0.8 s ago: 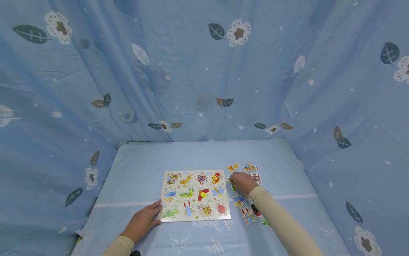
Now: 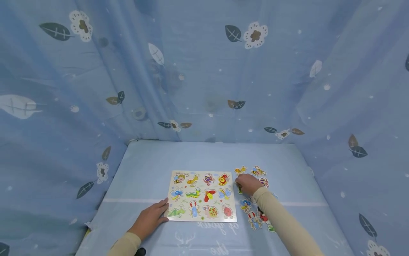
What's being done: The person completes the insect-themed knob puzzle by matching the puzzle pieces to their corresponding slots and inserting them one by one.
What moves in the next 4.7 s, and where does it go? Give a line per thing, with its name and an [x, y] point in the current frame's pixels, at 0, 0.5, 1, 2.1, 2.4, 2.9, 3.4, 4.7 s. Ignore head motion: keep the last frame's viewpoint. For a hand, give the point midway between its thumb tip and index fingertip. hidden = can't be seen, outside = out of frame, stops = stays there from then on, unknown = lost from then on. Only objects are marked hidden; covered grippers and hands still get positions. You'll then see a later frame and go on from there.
green caterpillar puzzle piece: [239, 188] [231, 187] [211, 191] [190, 193] [191, 193] stops
right hand: [237, 188] [232, 187] [213, 187] [192, 193] [192, 195] [206, 189] [238, 183] [248, 182]

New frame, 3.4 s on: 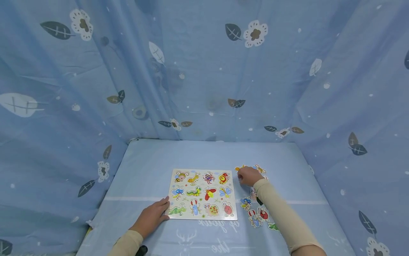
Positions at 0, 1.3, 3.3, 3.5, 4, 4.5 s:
red and yellow bug puzzle piece: hidden [249, 180] [222, 178] stops
right hand: [238, 181] [248, 180] [221, 177] stops

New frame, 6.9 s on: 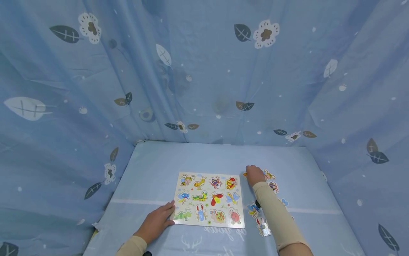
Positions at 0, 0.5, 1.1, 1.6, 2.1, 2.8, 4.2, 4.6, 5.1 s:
orange ant puzzle piece: [245, 174] [241, 173] [211, 178] [198, 184] stops
right hand: [246, 174] [239, 173] [210, 178] [198, 183] [196, 184] [196, 183] [243, 173] [263, 175] [263, 175]

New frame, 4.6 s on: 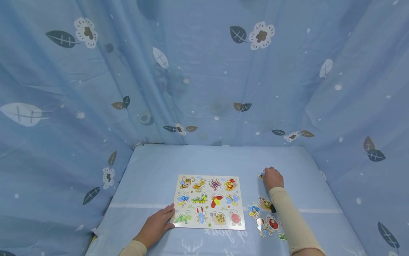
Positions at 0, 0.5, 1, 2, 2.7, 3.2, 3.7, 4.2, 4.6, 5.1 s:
striped bee puzzle piece: [263, 176] [261, 177] [254, 175] [193, 179] [184, 183] [183, 184] [183, 184] stops
right hand: [262, 176] [262, 176] [254, 174] [194, 180] [183, 184] [181, 184] [183, 186] [208, 177] [237, 175] [265, 183]

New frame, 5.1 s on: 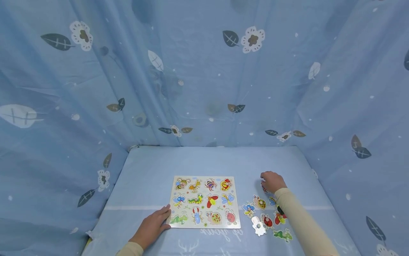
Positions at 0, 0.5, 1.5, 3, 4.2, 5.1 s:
purple spider puzzle piece: [264, 187] [264, 185] [234, 179] [208, 185] stops
right hand: [259, 182] [264, 187] [234, 180] [207, 185] [241, 192] [257, 204]

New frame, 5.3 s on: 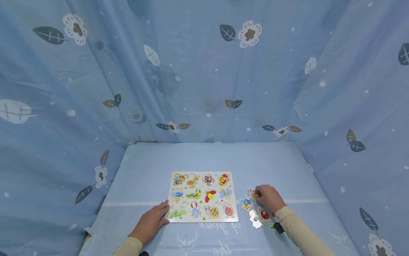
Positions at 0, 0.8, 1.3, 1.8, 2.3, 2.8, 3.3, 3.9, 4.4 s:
yellow snail puzzle piece: [254, 194] [213, 208] [210, 211] stops
right hand: [253, 198] [216, 208] [213, 213] [211, 213] [211, 213] [221, 210] [247, 209] [261, 214] [262, 214]

